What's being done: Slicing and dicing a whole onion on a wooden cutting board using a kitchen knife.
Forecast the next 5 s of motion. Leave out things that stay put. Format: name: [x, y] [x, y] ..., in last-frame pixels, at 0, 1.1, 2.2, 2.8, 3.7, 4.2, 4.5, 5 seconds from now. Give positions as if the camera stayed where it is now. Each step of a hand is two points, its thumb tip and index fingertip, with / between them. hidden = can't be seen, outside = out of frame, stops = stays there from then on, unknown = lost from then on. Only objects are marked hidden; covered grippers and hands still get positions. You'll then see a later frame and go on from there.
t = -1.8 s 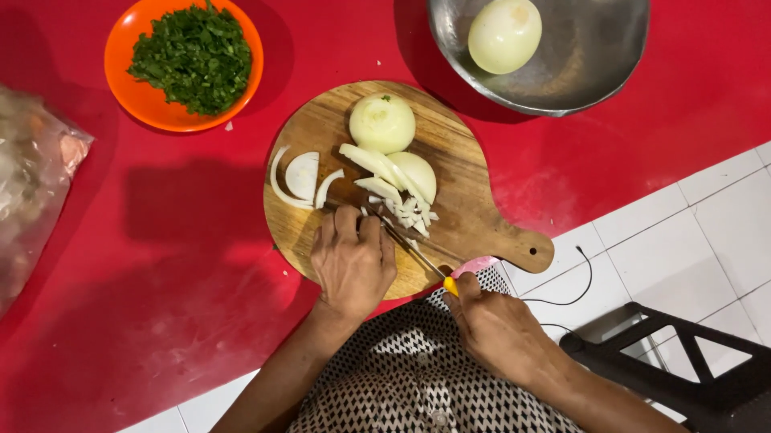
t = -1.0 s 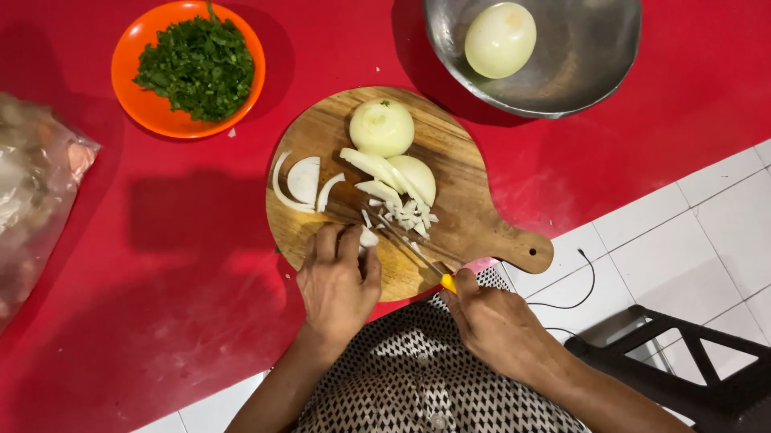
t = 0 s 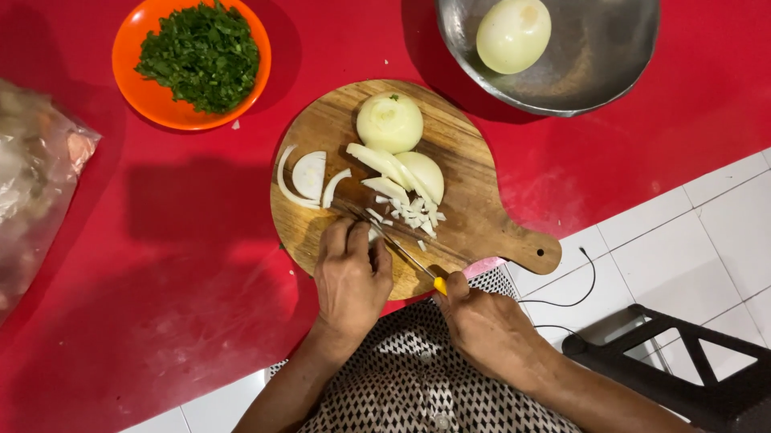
yellow-handled kitchen knife: [414, 262] [426, 251] [405, 251] [407, 252] [406, 254] [425, 250] [423, 250] [403, 251]
left hand: [378, 239]/[366, 226] [381, 241]/[370, 227] [374, 237]/[371, 220] [371, 238]/[369, 227] [368, 240]/[367, 231] [389, 243]/[362, 226] [367, 236]/[362, 221] [363, 232]/[360, 217]
right hand: [436, 302]/[450, 293] [444, 292]/[461, 282] [421, 288]/[438, 292] [454, 305]/[429, 291] [449, 296]/[445, 298] [441, 285]/[458, 277] [441, 288]/[459, 276] [424, 289]/[441, 296]

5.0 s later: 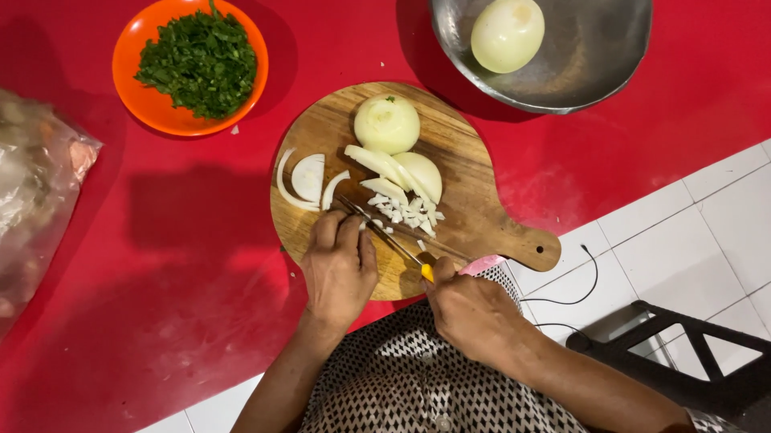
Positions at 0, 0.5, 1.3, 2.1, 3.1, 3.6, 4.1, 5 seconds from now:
yellow-handled kitchen knife: [404, 251] [408, 250] [408, 241] [396, 250] [408, 256] [423, 263] [410, 277] [429, 235]
short onion wedge: [384, 188] [384, 188] [384, 188] [384, 188] [384, 188] [384, 188] [386, 188] [378, 233]
left hand: [363, 233]/[360, 218] [361, 230]/[357, 220] [358, 231]/[358, 228] [357, 231]/[359, 232] [345, 231]/[351, 232] [337, 217]/[339, 200] [379, 200]/[376, 177] [369, 243]/[367, 232]
right hand: [425, 288]/[442, 295] [429, 287]/[446, 283] [430, 278]/[448, 271] [419, 284]/[434, 273] [430, 291]/[443, 286] [445, 298]/[459, 278] [435, 309]/[446, 300] [458, 276]/[467, 265]

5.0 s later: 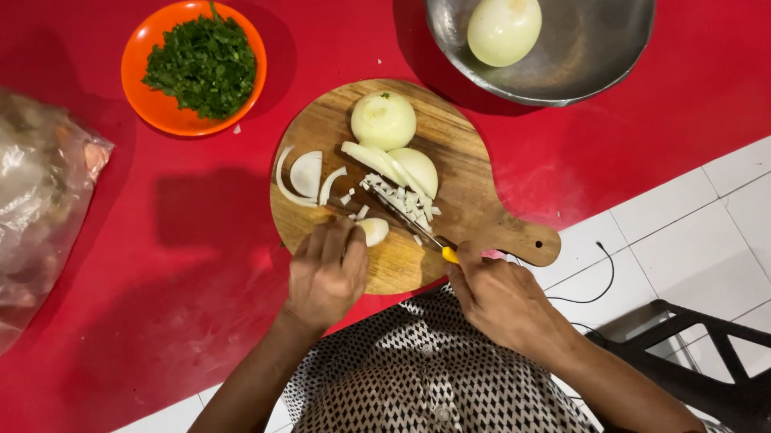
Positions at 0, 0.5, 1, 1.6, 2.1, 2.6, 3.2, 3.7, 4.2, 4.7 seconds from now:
yellow-handled kitchen knife: [423, 232] [430, 237] [426, 238] [424, 243] [444, 236] [470, 255] [434, 258] [432, 255] [434, 257] [422, 257]
left hand: [361, 240]/[359, 229] [355, 228]/[353, 228] [368, 216]/[360, 211] [360, 211]/[351, 217] [425, 230]/[429, 222] [362, 199]/[392, 179] [381, 257]/[369, 234] [384, 248]/[370, 231] [372, 251]/[367, 226] [381, 244]/[373, 221]
right hand: [450, 273]/[461, 263] [457, 273]/[473, 267] [453, 275]/[467, 271] [445, 277]/[463, 273] [467, 263]/[483, 252] [497, 294]/[501, 275] [457, 295]/[465, 279] [452, 290]/[463, 283] [454, 291]/[465, 287] [439, 295]/[446, 287]

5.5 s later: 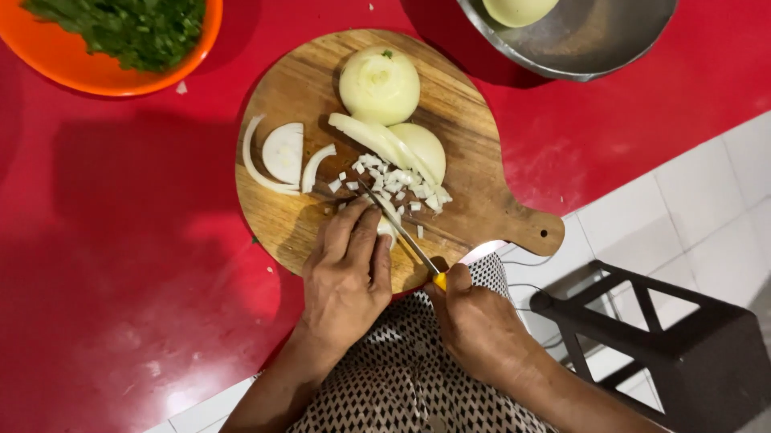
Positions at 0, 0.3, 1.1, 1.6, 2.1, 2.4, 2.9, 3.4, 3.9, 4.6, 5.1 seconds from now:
yellow-handled kitchen knife: [416, 249] [414, 246] [416, 250] [410, 248] [393, 244] [437, 232] [437, 261] [423, 270] [413, 267] [445, 258] [445, 261]
short onion wedge: [385, 221] [381, 220] [377, 216] [374, 214] [377, 217] [381, 215] [378, 218] [377, 217] [362, 227] [338, 206] [351, 211]
thin onion slice: hidden hidden hidden hidden hidden hidden hidden hidden [379, 213] [376, 208] [387, 229]
left hand: [384, 234]/[378, 207] [382, 234]/[377, 209] [381, 233]/[370, 215] [376, 232]/[367, 215] [370, 236]/[365, 219] [410, 228]/[360, 197] [378, 238]/[367, 215] [380, 239]/[365, 210] [373, 236]/[351, 211] [378, 220]/[373, 225] [396, 244]/[399, 227]
right hand: [427, 292]/[449, 288] [421, 282]/[438, 273] [428, 295]/[452, 291] [417, 293]/[445, 289] [398, 284]/[416, 286] [448, 281]/[465, 290] [452, 304]/[467, 315] [441, 315]/[453, 316] [433, 312]/[437, 301] [467, 300]/[477, 294] [462, 304]/[476, 297]

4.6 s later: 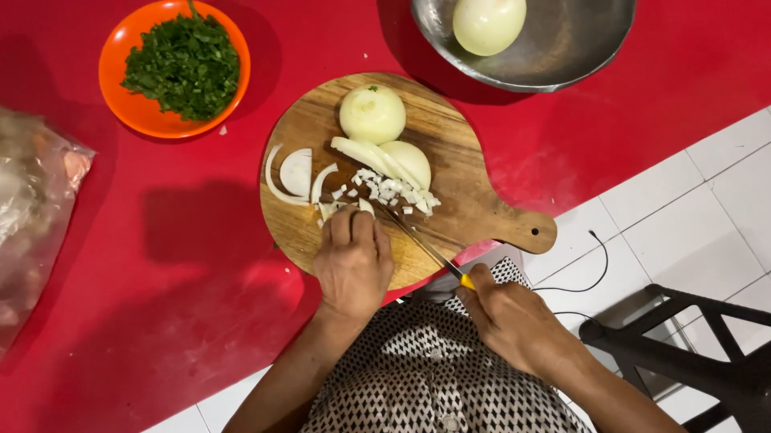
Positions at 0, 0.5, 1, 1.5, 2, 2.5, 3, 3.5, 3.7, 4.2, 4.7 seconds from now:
short onion wedge: [337, 210] [348, 215] [361, 215] [348, 185] [335, 198] stops
thin onion slice: [366, 208] [369, 220] [373, 236] [373, 236] [373, 235] [386, 227] [398, 256] [393, 237] [396, 233] [396, 224] hidden
left hand: [373, 222]/[368, 225] [389, 241]/[391, 227] [359, 220]/[361, 208] [340, 193]/[343, 188] [374, 248]/[368, 213] [371, 249]/[379, 222] [395, 272]/[394, 247] [387, 255]/[390, 244] [392, 251]/[394, 245] [392, 237]/[393, 233] [386, 232]/[395, 225]
right hand: [459, 292]/[472, 290] [457, 299]/[471, 292] [500, 280]/[487, 257] [505, 283]/[485, 256] [471, 298]/[479, 275] [462, 303]/[476, 300] [464, 299]/[478, 299] [465, 301]/[478, 298] [460, 307]/[472, 306] [452, 310]/[471, 311] [449, 305]/[465, 305]

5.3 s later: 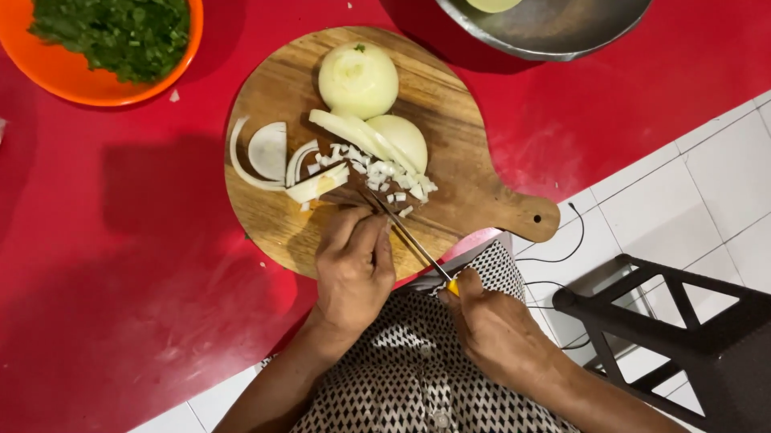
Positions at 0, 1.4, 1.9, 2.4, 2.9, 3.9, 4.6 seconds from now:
yellow-handled kitchen knife: [428, 257] [425, 253] [420, 253] [422, 258] [427, 252] [416, 239] [415, 253]
left hand: [381, 222]/[385, 215] [364, 236]/[380, 219] [376, 220]/[379, 215] [368, 224]/[375, 223] [363, 224]/[378, 214] [367, 220]/[372, 217] [361, 222]/[364, 220]
right hand: [440, 305]/[453, 302] [439, 289]/[457, 284] [425, 289]/[444, 287] [435, 300]/[449, 297] [434, 290]/[453, 283] [435, 278]/[441, 265] [423, 294]/[439, 294]

